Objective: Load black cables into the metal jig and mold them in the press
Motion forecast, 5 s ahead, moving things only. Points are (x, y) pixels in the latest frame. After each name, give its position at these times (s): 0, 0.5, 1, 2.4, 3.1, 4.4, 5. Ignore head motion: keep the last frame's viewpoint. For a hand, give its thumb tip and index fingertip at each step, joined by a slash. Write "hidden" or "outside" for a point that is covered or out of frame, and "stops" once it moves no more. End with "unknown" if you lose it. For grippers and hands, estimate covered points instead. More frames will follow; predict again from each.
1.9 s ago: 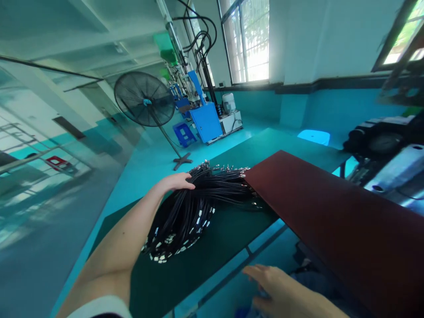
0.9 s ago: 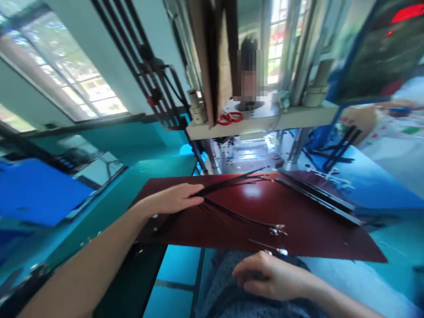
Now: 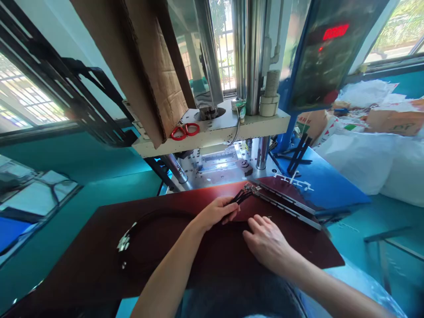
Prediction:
long metal jig bar: (286, 208) (286, 208) (271, 201) (233, 181) (236, 183) (230, 187) (229, 184)
small bunch of black cables with metal tips: (169, 215) (167, 214) (160, 214) (162, 211) stops
left hand: (240, 205)/(239, 212) (250, 209)/(247, 220) (243, 202)/(240, 207) (242, 200)/(239, 206) (233, 193)/(233, 199) (238, 197)/(233, 201) (239, 198)/(231, 200)
right hand: (247, 238)/(250, 243) (239, 199)/(233, 185) (302, 220)/(295, 216) (243, 193)/(240, 189) (245, 194)/(244, 188) (242, 196)/(240, 189) (243, 196)/(242, 188)

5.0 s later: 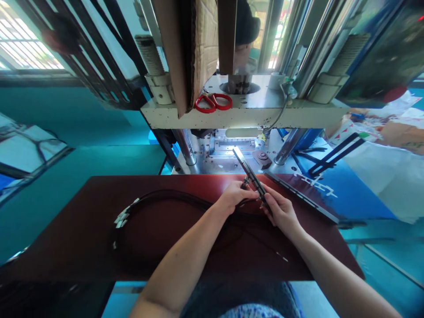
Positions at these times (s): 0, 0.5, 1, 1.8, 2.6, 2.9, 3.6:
left hand: (262, 195)/(251, 195) (253, 179)/(245, 184) (260, 183)/(252, 187) (249, 178)/(246, 185) (246, 178)/(241, 183) (234, 168)/(236, 175) (243, 173)/(242, 180)

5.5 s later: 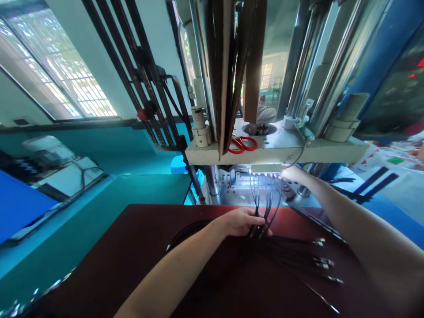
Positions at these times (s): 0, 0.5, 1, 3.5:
small bunch of black cables with metal tips: (245, 252) (252, 225) (253, 230) (256, 230)
left hand: (266, 221)/(267, 224) (265, 197)/(261, 199) (254, 189)/(252, 186) (268, 179)/(267, 174)

